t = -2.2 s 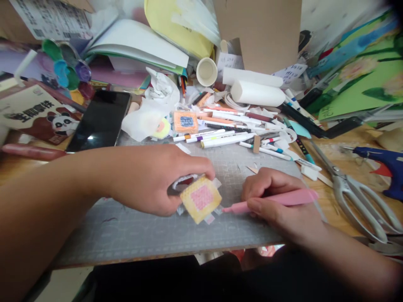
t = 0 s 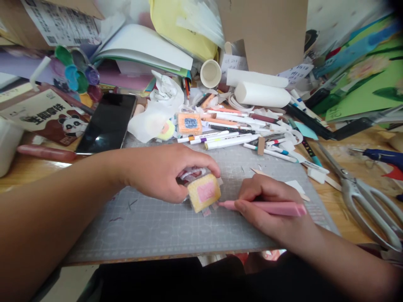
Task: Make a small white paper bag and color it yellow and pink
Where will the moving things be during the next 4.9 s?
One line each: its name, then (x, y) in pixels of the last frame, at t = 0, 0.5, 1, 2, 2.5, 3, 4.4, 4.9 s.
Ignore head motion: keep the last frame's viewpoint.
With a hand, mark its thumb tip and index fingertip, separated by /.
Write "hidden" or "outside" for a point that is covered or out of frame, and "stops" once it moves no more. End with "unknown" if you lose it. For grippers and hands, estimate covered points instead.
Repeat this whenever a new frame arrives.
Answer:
pink marker: (263, 207) (265, 203) (262, 208) (267, 202) (276, 196) (277, 194) (259, 205) (260, 206)
left hand: (183, 189)/(218, 180) (184, 190)/(218, 180) (187, 189)/(218, 179) (186, 191)/(219, 182) (186, 188)/(208, 179) (186, 215)/(213, 177) (182, 199)/(204, 186) (182, 198)/(205, 186)
right hand: (236, 200)/(250, 209) (238, 197)/(251, 208) (234, 203)/(249, 212) (245, 194)/(257, 206) (257, 190)/(264, 198) (259, 188)/(268, 195) (230, 204)/(246, 211) (234, 202)/(250, 211)

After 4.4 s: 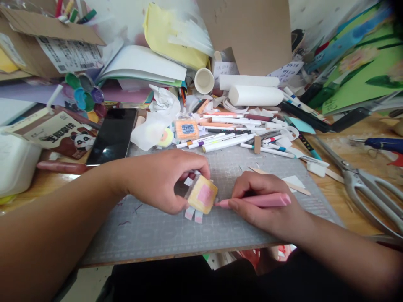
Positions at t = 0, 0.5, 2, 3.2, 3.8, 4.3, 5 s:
small yellow and pink paper bag: (202, 195) (202, 195) (201, 195) (200, 196) (214, 174) (218, 167) (220, 181)
pink marker: (255, 201) (256, 202) (255, 201) (255, 201) (273, 170) (267, 171) (267, 172)
left hand: (183, 200)/(204, 188) (183, 200)/(204, 187) (183, 199)/(204, 187) (182, 202)/(204, 187) (194, 192)/(213, 164) (208, 191)/(210, 159) (208, 163)/(201, 145)
right hand: (229, 202)/(244, 208) (232, 201)/(247, 208) (233, 196)/(244, 204) (234, 197)/(246, 207) (255, 166)/(248, 149) (240, 179)/(247, 163) (240, 179)/(247, 167)

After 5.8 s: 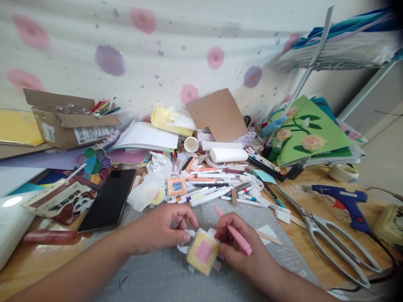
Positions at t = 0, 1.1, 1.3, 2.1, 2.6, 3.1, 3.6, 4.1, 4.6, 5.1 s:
small yellow and pink paper bag: (203, 251) (202, 241) (206, 238) (203, 242) (203, 242) (203, 241) (203, 241) (204, 241) (202, 246) (206, 248)
pink marker: (234, 232) (255, 247) (245, 269) (231, 276) (234, 273) (235, 271) (236, 270) (236, 268) (247, 261) (362, 298)
left hand: (194, 238)/(196, 230) (196, 232)/(194, 233) (197, 235)/(196, 232) (196, 239)/(193, 239) (196, 239)/(192, 239) (195, 240)/(192, 239) (196, 239)/(192, 239) (195, 238)/(192, 238) (196, 238)/(192, 237) (199, 219)/(205, 212)
right hand: (219, 247)/(220, 234) (248, 238)/(233, 237) (230, 267)/(235, 273) (217, 269)/(219, 280) (218, 267)/(220, 280) (218, 262)/(225, 278) (220, 261)/(227, 276) (218, 262)/(227, 275) (234, 250)/(242, 259) (341, 278)/(342, 284)

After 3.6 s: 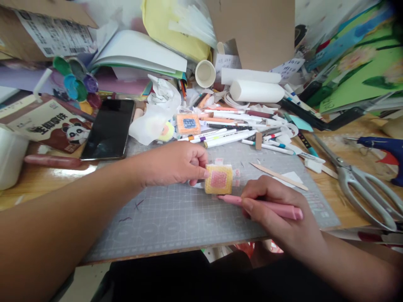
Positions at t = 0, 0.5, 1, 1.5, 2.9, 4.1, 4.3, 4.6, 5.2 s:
pink marker: (261, 206) (261, 205) (284, 203) outside hidden hidden (335, 283) (289, 165) (278, 163)
translucent pink marker cap: hidden hidden hidden hidden hidden (271, 275) (264, 259) (258, 160) (251, 159)
left hand: (209, 176)/(204, 176) (208, 176)/(204, 175) (210, 175)/(205, 175) (218, 154)/(225, 149) unknown
right hand: (240, 198)/(248, 210) (238, 198)/(247, 209) (263, 188)/(272, 198) outside unknown

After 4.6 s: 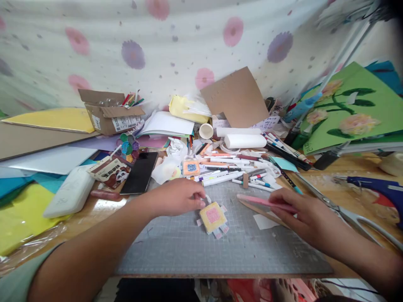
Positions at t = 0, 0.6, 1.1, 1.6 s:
pink marker: (264, 203) (264, 201) (260, 192) (260, 192)
left hand: (202, 201)/(203, 200) (204, 195)/(206, 200) (214, 195)/(213, 194) (210, 186)/(209, 192)
right hand: (271, 206)/(271, 209) (271, 203)/(275, 207) (231, 210)/(224, 193) (219, 215)/(219, 199)

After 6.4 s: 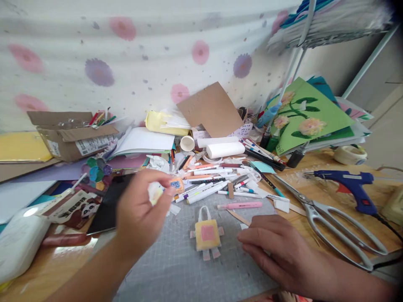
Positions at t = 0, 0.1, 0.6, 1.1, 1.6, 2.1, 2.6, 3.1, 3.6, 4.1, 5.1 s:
white acrylic marker with orange band: hidden hidden hidden hidden hidden hidden hidden (204, 204) (225, 222) (245, 237) (190, 195)
right hand: (247, 243)/(240, 246) (243, 238)/(237, 241) (235, 211)/(227, 209) (235, 211)/(228, 208) (243, 217)/(229, 210) (245, 220)/(237, 220) (245, 221)/(238, 222) (247, 216)/(239, 201) (240, 225)/(232, 223) (222, 243)/(222, 248) (245, 207)/(242, 211)

